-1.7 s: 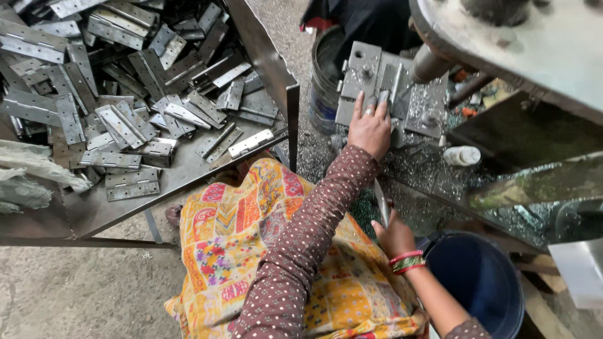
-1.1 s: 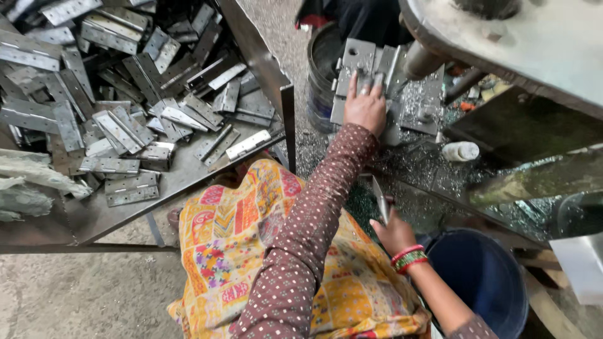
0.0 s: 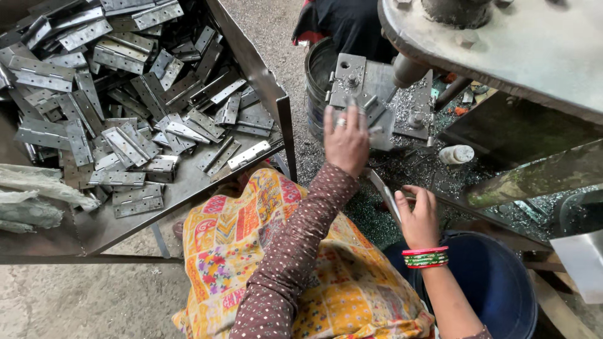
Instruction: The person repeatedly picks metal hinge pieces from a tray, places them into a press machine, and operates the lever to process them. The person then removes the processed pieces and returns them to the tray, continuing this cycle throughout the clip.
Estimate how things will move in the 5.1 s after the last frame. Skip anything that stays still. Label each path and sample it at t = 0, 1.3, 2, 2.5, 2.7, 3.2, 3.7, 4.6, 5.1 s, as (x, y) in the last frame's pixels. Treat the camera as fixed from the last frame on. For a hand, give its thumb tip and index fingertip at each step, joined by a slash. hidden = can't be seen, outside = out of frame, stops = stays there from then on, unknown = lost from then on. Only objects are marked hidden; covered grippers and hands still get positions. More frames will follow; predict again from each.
metal press lever: (384, 192) (380, 200) (382, 197) (383, 196) (382, 188) (394, 174) (385, 174) (380, 177) (379, 178)
steel hinge: (371, 116) (378, 98) (380, 95) (378, 83) stops
steel hinge: (188, 131) (188, 131) (188, 131) (188, 131) (188, 131) (188, 131) (214, 139) (216, 141) (215, 144)
left hand: (366, 122)/(354, 101) (369, 131)/(367, 118) (373, 126)/(372, 118) (374, 115)/(372, 116) (304, 120)/(302, 106) (193, 143)/(188, 124) (198, 149)/(200, 144) (207, 166)/(201, 151) (205, 159)/(202, 155)
right hand: (397, 194)/(407, 189) (371, 225)/(387, 219) (377, 220)/(395, 209) (375, 224)/(390, 224) (384, 213)/(404, 217) (402, 208)/(414, 206) (390, 209)/(406, 210) (382, 207)/(399, 208) (379, 207)/(396, 209)

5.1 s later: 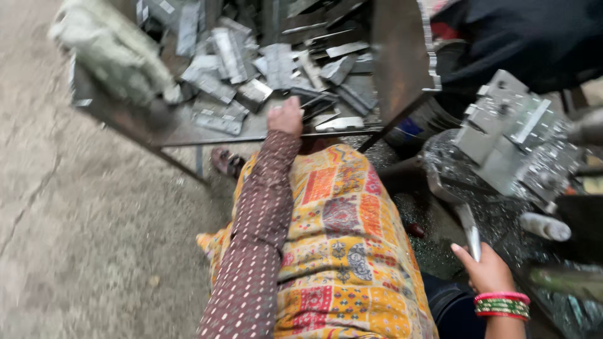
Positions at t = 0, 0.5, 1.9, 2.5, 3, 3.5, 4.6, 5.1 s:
metal press lever: (465, 217) (461, 222) (446, 237) (453, 234) (444, 234) (457, 229) (482, 246) (483, 241)
steel hinge: hidden (477, 123) (515, 145) (524, 136) (521, 135) (529, 131) (562, 169) (501, 142)
left hand: (293, 108)/(293, 103) (461, 152)/(476, 131) (497, 162)/(501, 146) (498, 162)/(499, 154) (495, 161)/(496, 153) (501, 154)/(500, 150) (568, 185)/(568, 180) (487, 158)/(490, 138)
right hand: (453, 245)/(464, 254) (448, 247)/(466, 257) (434, 254)/(447, 256) (438, 254)/(454, 261) (431, 255)/(447, 257) (441, 254)/(460, 258) (524, 255)/(545, 250) (512, 249)/(532, 245)

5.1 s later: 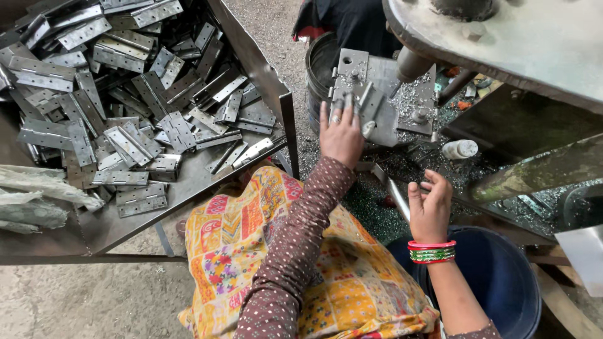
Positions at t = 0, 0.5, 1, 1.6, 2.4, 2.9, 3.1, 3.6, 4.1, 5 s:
metal press lever: (392, 188) (384, 193) (389, 182) (386, 185) (380, 197) (379, 198) (380, 189) (382, 174) (381, 175) (386, 183)
steel hinge: (363, 104) (382, 113) (378, 99) (381, 87) (381, 86) (379, 77) (380, 67) stops
steel hinge: (219, 139) (219, 139) (219, 139) (219, 139) (219, 139) (219, 139) (219, 139) (223, 133) (221, 126) (381, 110)
left hand: (360, 120)/(355, 104) (373, 136)/(373, 117) (374, 123)/(371, 117) (375, 118)/(375, 109) (372, 123)/(371, 114) (374, 108)/(372, 106) (365, 120)/(368, 104) (212, 142)/(209, 126) (220, 130)/(220, 125) (372, 137)/(370, 125)
right hand: (412, 183)/(429, 171) (376, 213)/(400, 198) (382, 207)/(399, 198) (379, 210)/(395, 203) (372, 221)/(389, 218) (374, 220)/(389, 217) (379, 215)/(396, 208) (390, 198)/(405, 186) (386, 195)/(399, 184) (382, 200)/(396, 185)

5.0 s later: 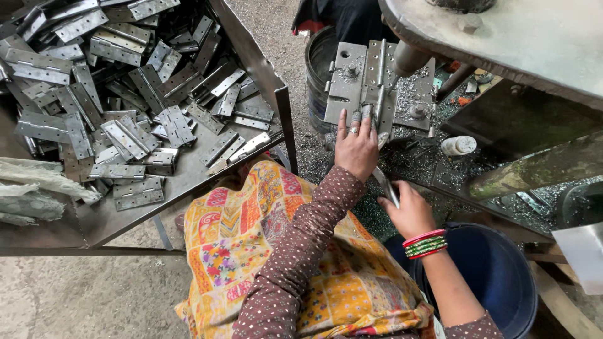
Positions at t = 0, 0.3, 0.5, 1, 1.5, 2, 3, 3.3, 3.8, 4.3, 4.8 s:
metal press lever: (383, 183) (377, 192) (385, 178) (380, 189) (378, 196) (377, 194) (389, 187) (388, 183) (389, 188) (378, 196) (377, 197)
steel hinge: (379, 109) (378, 104) (376, 99) (374, 98) (377, 89) (378, 72) (354, 107) (355, 103) (380, 116) (379, 115) (375, 95)
left hand: (370, 137)/(368, 124) (366, 138)/(365, 128) (371, 126)/(369, 121) (368, 126)/(368, 119) (369, 117)/(371, 109) (371, 101)/(370, 103) (394, 111)/(388, 113) (351, 111)/(354, 95) (380, 146)/(372, 121) (371, 134)/(370, 125) (368, 128)/(367, 118)
right hand: (379, 200)/(394, 185) (371, 220)/(390, 209) (382, 206)/(402, 200) (374, 214)/(397, 203) (372, 221)/(394, 213) (373, 216)/(390, 208) (400, 184)/(423, 172) (401, 185)/(420, 174) (397, 186)/(414, 175) (369, 223)/(390, 202) (370, 222)/(388, 215)

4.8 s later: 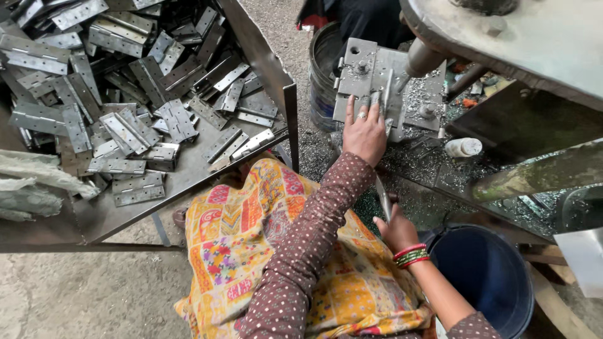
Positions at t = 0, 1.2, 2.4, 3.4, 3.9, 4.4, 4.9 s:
metal press lever: (383, 196) (383, 192) (385, 176) (383, 194) (388, 183) stops
steel hinge: (385, 92) (388, 65) (388, 65) (388, 65) (388, 65) hidden hidden
steel hinge: (229, 96) (229, 96) (244, 92) (386, 113) (382, 97) (382, 82) (385, 77)
left hand: (377, 126)/(376, 116) (377, 113)/(380, 101) (228, 109)/(222, 103) (376, 139)/(372, 127) (377, 122)/(374, 111) (377, 120)/(374, 112) (377, 113)/(378, 105)
right hand: (374, 221)/(392, 215) (375, 219)/(396, 214) (381, 205)/(402, 203) (377, 220)/(394, 213) (382, 212)/(401, 206) stops

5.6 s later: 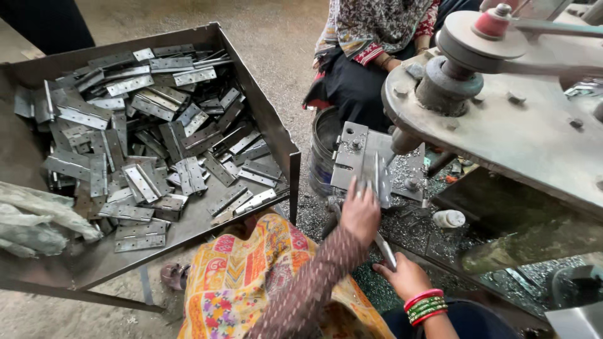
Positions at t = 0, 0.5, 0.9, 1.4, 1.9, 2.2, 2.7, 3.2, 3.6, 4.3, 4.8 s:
metal press lever: (383, 247) (382, 240) (385, 240) (380, 247) (378, 246) (375, 249) (374, 251) (373, 253) (379, 239) (379, 231) (400, 242)
steel hinge: (377, 178) (383, 173) (361, 165) (376, 169) (375, 170) (375, 169) (376, 158) (378, 152) (378, 139) (373, 137) (373, 137)
left hand: (374, 208)/(372, 197) (396, 181)/(394, 175) (358, 188)/(354, 169) (370, 183)/(368, 171) (369, 189)/(367, 175) (368, 190)/(367, 180) (367, 185)/(367, 177) (374, 177)/(374, 173) (373, 166)/(372, 165) (262, 153)/(255, 143) (231, 148)/(232, 144)
right hand: (376, 266)/(393, 267) (376, 260)/(390, 261) (378, 261)/(394, 260) (372, 267)/(387, 264) (372, 267)/(392, 264) (368, 272)/(383, 264) (367, 273)/(379, 270) (367, 272)/(381, 270) (374, 266)/(393, 264) (376, 258)/(395, 261) (400, 272)/(415, 273)

